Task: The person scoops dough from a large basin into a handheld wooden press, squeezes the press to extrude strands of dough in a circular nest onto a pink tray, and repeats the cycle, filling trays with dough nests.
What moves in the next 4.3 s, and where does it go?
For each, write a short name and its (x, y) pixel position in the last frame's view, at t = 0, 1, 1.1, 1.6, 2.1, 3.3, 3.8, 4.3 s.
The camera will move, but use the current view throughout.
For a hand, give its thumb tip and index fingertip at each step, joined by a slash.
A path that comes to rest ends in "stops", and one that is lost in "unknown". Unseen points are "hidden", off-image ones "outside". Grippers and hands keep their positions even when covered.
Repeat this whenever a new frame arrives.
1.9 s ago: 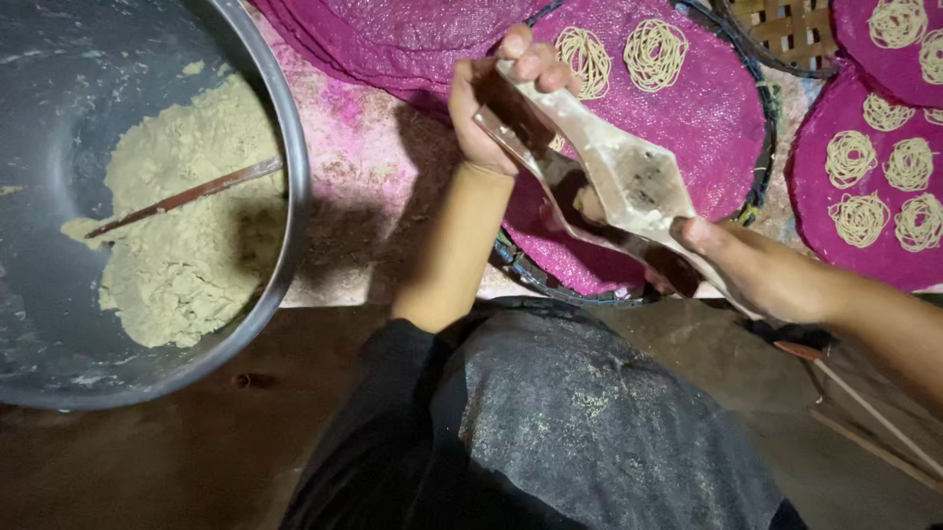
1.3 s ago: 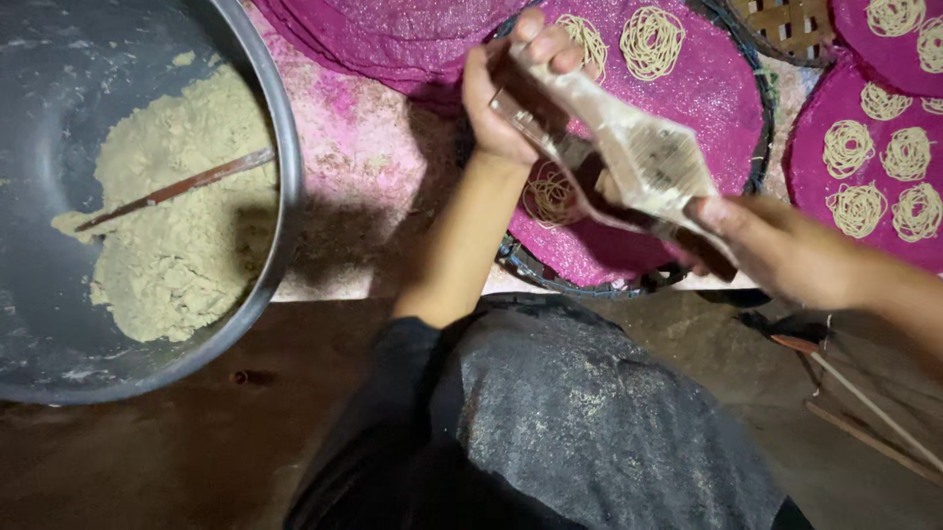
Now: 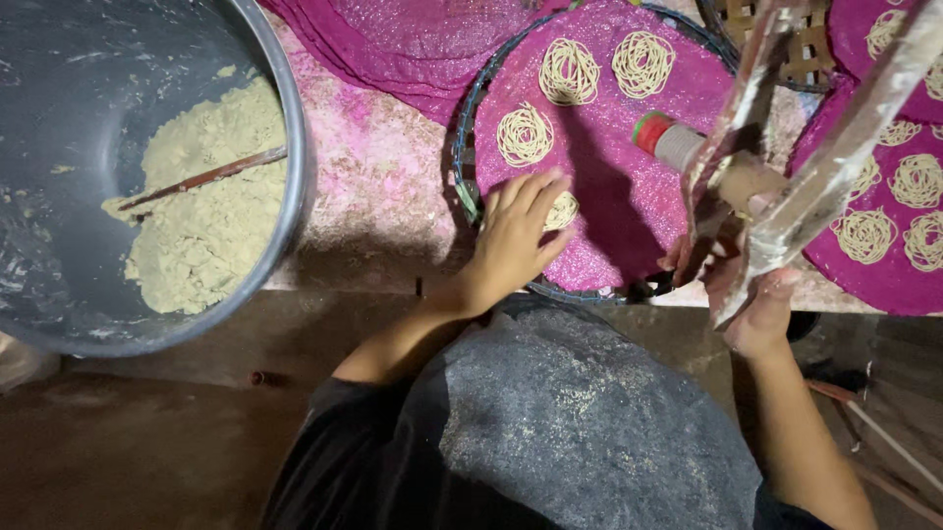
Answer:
wooden dough press: (766, 169) (592, 200) (609, 192) (595, 168) (589, 147) (653, 102) (649, 72) (659, 72)
left hand: (572, 231)/(562, 182) (421, 106)/(533, 62) (448, 76)/(513, 77) (464, 70)/(498, 77) (457, 51)/(498, 69) outside/(577, 2) outside outside
right hand: (799, 280)/(712, 227) (685, 219)/(626, 243) (689, 205)/(650, 249) (664, 199)/(677, 239) (665, 189)/(676, 229) (730, 143)/(725, 209) (703, 114)/(703, 176) (715, 113)/(711, 148)

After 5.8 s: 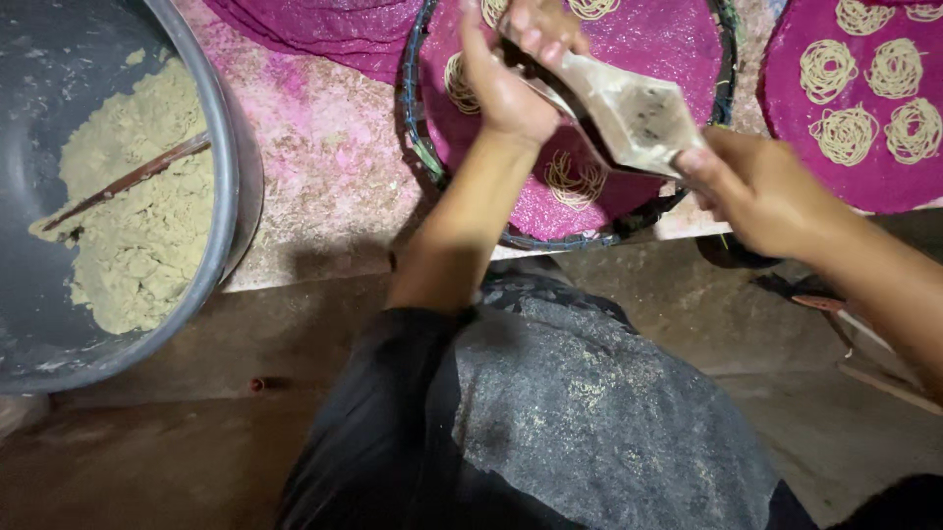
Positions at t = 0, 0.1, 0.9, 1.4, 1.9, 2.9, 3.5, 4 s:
wooden dough press: (619, 118) (604, 121) (646, 85) (462, 255) (172, 392) outside outside outside
wooden spatula: (130, 180) (130, 180) (130, 180) (130, 180) (130, 180) (179, 120) (180, 157) (180, 193)
left hand: outside/(516, 31) outside/(500, 38) (547, 72)/(579, 86) (525, 253)/(545, 180) (164, 353)/(193, 347) outside outside outside
right hand: (688, 153)/(691, 174) (673, 161)/(672, 191) (705, 140)/(702, 163) (645, 261)/(623, 116) (257, 375)/(328, 306) (211, 121)/(201, 106) (159, 156)/(164, 148) (175, 211)/(169, 204)

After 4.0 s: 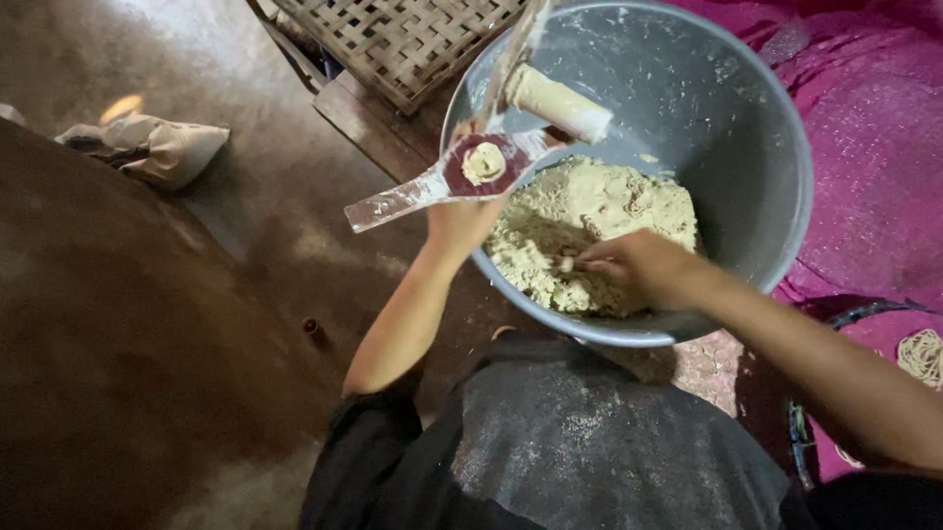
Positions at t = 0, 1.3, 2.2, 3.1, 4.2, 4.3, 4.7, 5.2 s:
wooden dough press: (486, 147) (516, 120) (546, 176) (554, 173) (534, 118) (595, 152) (602, 235) (686, 230)
wooden spatula: (604, 266) (616, 192) (714, 199) (662, 200) (599, 231) stops
left hand: (517, 168)/(495, 129) (529, 156)/(514, 98) (543, 208)/(552, 147) (561, 200)/(565, 139) (525, 176)/(533, 154) (558, 220)/(580, 198) (595, 266)/(618, 229) (653, 286)/(676, 220)
right hand: (598, 275)/(582, 261) (623, 233)/(610, 199) (714, 231)/(724, 214) (620, 224)/(610, 208) (632, 191)/(657, 117) (717, 171)/(740, 86) (677, 246)/(716, 196) (727, 370)/(683, 288)

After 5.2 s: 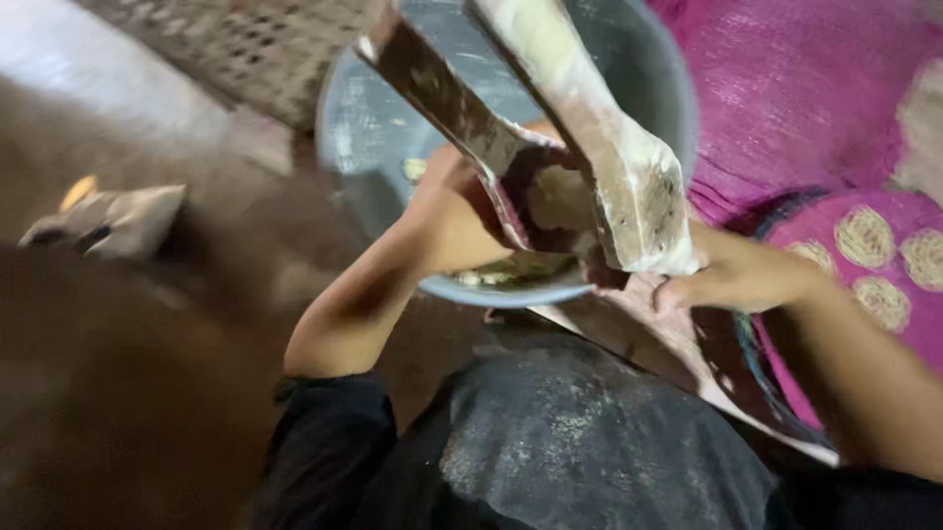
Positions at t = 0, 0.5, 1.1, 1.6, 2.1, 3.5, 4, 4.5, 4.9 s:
wooden dough press: (575, 177) outside outside outside outside outside outside outside outside
round dark-rimmed tray with pink liner: (862, 302) (873, 324) (810, 312) (852, 330) stops
left hand: (555, 240)/(561, 169) (713, 352)/(683, 289) (752, 219)/(743, 179) outside (921, 229)/outside outside outside outside outside
right hand: (642, 306)/(596, 234) outside outside outside outside outside outside outside outside

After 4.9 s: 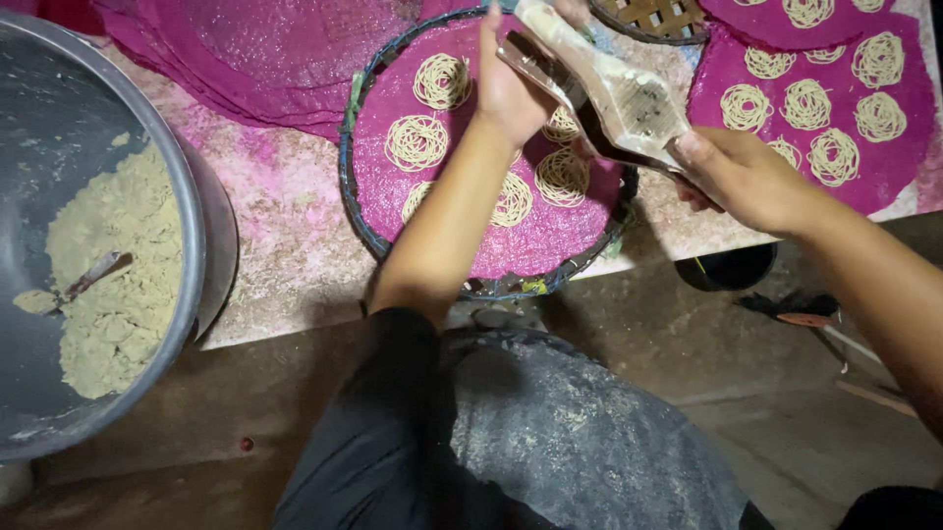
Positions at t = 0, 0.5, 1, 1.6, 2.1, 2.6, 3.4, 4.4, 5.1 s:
wooden dough press: (619, 106) (657, 94) (590, 206) (571, 202) (593, 185) (646, 150) (798, 233) (843, 193) (665, 138)
round pink mesh sheet: (265, 41) (265, 41) (265, 41) (265, 41) (265, 41) (265, 41) outside (358, 6) (471, 139)
left hand: (493, 16)/(549, 18) (538, 123)/(532, 94) (442, 109)/(487, 135) (439, 112)/(478, 140) (473, 107)/(524, 118) (501, 206)/(505, 174) (310, 39)/(313, 32) (417, 94)/(437, 63) (519, 278)/(517, 204)
right hand: (687, 138)/(680, 175) (714, 134)/(693, 159) (662, 221)/(664, 266) (632, 227)/(635, 246) (658, 219)/(670, 238) (705, 217)/(675, 212) (799, 303)/(751, 255) (838, 266)/(772, 241) (633, 235)/(657, 216)

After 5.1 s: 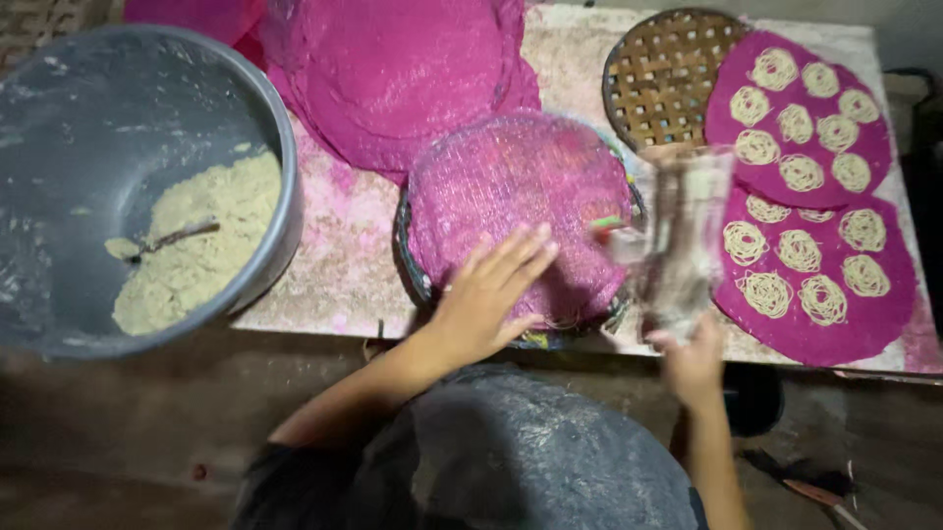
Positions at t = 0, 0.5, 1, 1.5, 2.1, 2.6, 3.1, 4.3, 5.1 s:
wooden dough press: (678, 243) (172, 384) (132, 257) (62, 244) (19, 244) (23, 233) (25, 221) (8, 264) outside
wooden spatula: (180, 236) (180, 236) hidden hidden (192, 173) (153, 186) (88, 175) (110, 150) (184, 205)
left hand: (534, 324)/(547, 256) (209, 358)/(237, 332) (124, 306)/(157, 302) (84, 287)/(90, 274) (54, 274)/(25, 250) (43, 252)/outside (60, 246)/(22, 213) (2, 324)/(21, 277) (3, 274)/outside
right hand: (641, 318)/(664, 308) (239, 374)/(262, 330) (211, 171)/(170, 169) (218, 263)/(175, 222) (241, 183)/(239, 195) (161, 206)/(161, 184) (126, 203)/(85, 165) (138, 161)/(99, 140) (226, 194)/(194, 200)

